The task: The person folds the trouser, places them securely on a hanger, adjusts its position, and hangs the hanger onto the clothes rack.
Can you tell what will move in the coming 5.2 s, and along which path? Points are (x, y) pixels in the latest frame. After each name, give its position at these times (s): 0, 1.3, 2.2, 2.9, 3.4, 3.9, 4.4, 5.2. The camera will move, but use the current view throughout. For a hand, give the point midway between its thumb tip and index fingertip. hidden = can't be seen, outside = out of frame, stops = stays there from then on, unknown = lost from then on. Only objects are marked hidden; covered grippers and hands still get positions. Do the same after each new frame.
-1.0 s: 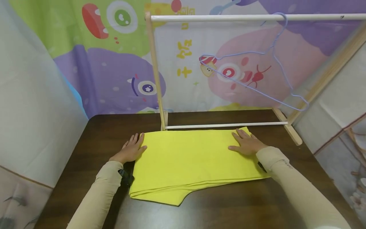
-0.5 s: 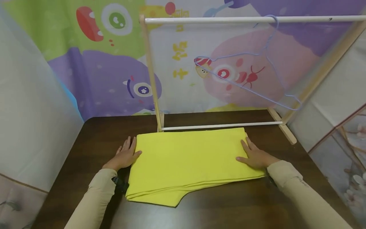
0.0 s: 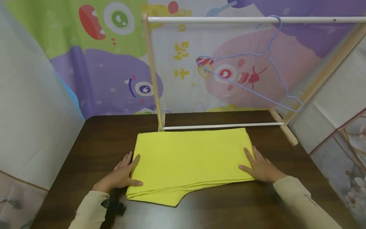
left hand: (142, 165) (137, 153) (136, 154) stops
right hand: (237, 154) (237, 154) (241, 148) (245, 120) (247, 105) (251, 85) (259, 66) (260, 50)

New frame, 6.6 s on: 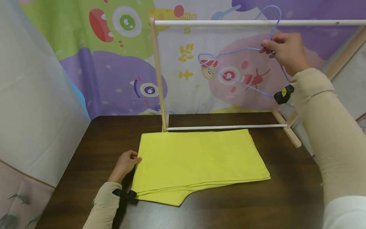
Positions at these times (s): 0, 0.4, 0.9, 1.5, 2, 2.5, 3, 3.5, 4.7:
light purple wire hanger: (262, 67) (260, 63) (249, 76) (233, 101) (224, 116) (225, 129) (223, 137) (213, 144) (184, 153)
right hand: (254, 48) (251, 44) (243, 55) (230, 82) (222, 103) (221, 119) (220, 126) (214, 128) (192, 137)

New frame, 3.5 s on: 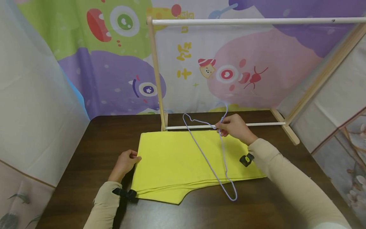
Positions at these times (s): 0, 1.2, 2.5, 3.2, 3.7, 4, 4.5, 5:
yellow trousers: (196, 160) (195, 160) (196, 162) (196, 162) (197, 162) (200, 163) (203, 164) (203, 165)
light purple wire hanger: (212, 142) (183, 152) (177, 156) stops
left hand: (139, 155) (139, 155) (140, 155) (143, 154) (159, 148) (168, 149) (171, 148) (171, 139)
right hand: (212, 126) (191, 136) (184, 141) stops

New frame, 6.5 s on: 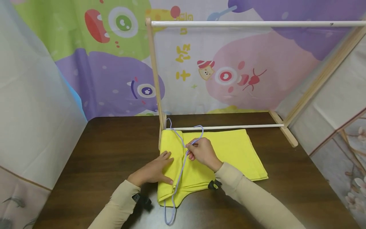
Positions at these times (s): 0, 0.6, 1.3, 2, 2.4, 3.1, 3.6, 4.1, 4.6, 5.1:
light purple wire hanger: (179, 160) (178, 161) (178, 161) (178, 161) (178, 161) (177, 161) (172, 160) (165, 162) (158, 162) (154, 159)
left hand: (172, 167) (177, 170) (183, 171) (172, 177) (172, 178) (166, 156) (168, 154) (169, 156) (161, 152) (152, 147)
right hand: (184, 146) (182, 146) (182, 146) (182, 147) (182, 147) (180, 147) (174, 146) (167, 147) (171, 150) (176, 151)

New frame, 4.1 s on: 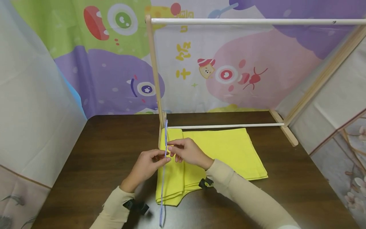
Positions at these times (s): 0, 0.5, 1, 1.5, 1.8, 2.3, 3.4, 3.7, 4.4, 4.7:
yellow trousers: (206, 162) (206, 162) (206, 162) (206, 162) (206, 161) (207, 160) (205, 158) (203, 156) (190, 166) (181, 159)
light purple wire hanger: (165, 160) (158, 161) (153, 158) (150, 157) (152, 158) (153, 158) (153, 158) (153, 158) (156, 156) (156, 156)
left hand: (168, 155) (161, 151) (151, 146) (145, 145) (144, 148) (144, 147) (144, 147) (145, 147) (149, 146) (149, 145)
right hand: (166, 146) (171, 149) (176, 150) (181, 149) (181, 151) (178, 152) (168, 146) (167, 141) (164, 131) (167, 122)

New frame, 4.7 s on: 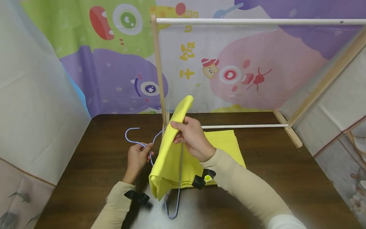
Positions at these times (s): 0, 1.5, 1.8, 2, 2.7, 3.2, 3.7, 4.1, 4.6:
yellow trousers: (186, 159) (209, 152) (208, 153) (209, 155) (210, 157) stops
right hand: (170, 122) (227, 133) (226, 136) (228, 139) (229, 146) (230, 146) (234, 162) (237, 167) (239, 177)

